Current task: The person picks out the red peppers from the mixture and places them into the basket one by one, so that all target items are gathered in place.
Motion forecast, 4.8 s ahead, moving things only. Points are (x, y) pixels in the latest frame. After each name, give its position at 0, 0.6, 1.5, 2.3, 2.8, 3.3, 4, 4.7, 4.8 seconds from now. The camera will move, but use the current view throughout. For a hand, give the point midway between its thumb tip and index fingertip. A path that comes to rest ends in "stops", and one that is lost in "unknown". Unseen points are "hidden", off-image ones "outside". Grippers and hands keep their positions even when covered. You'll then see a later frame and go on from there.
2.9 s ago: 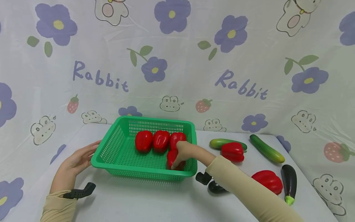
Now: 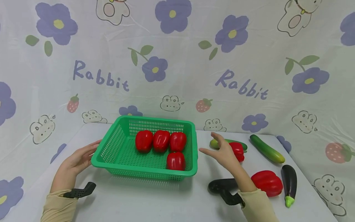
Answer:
red bell pepper: (235, 152) (235, 152) (234, 151) (233, 151) (234, 150) (235, 144) (224, 132) (208, 123) (204, 122)
right hand: (207, 137) (222, 138) (234, 144) (232, 144) (233, 144) (235, 138) (225, 127) (208, 120) (205, 120)

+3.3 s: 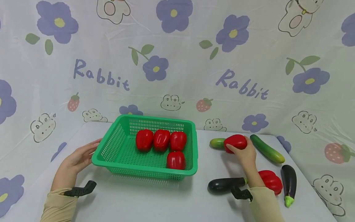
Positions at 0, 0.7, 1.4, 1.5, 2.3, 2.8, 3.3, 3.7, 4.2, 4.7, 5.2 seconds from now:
red bell pepper: (235, 144) (224, 132) (208, 123) (205, 122) (187, 119) (176, 125) (165, 137) (161, 143) (158, 151) (157, 154) (156, 155)
right hand: (235, 138) (225, 127) (209, 120) (206, 119) (189, 116) (178, 120) (168, 130) (164, 137) (161, 144) (160, 147) (161, 148)

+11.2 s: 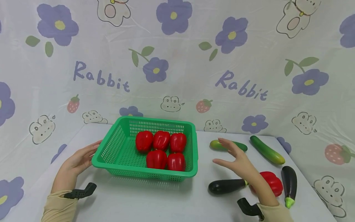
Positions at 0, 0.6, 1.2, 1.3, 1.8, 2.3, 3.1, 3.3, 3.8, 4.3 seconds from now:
red bell pepper: (268, 184) (268, 184) (268, 184) (268, 184) (267, 184) (268, 184) (269, 183) (269, 180) (266, 169) (253, 156)
right hand: (215, 145) (239, 153) (259, 163) (261, 164) (264, 170) (263, 171) (265, 169) (266, 167) (264, 157) (251, 147)

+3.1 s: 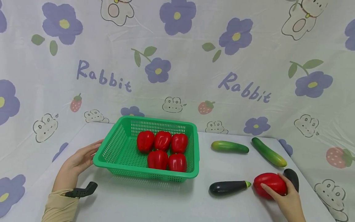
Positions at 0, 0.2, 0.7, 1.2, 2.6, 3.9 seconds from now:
red bell pepper: (270, 186) (270, 183) (268, 171) (255, 159) (209, 133) (171, 125)
right hand: (266, 171) (268, 169) (265, 160) (253, 149) (209, 127) (173, 119)

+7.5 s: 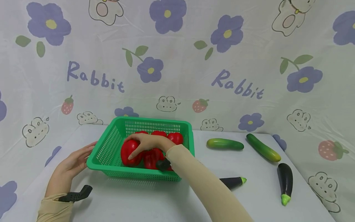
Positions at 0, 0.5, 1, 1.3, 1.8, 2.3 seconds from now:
right hand: (135, 147) (137, 150) (139, 151) (139, 150) (140, 146) (146, 140)

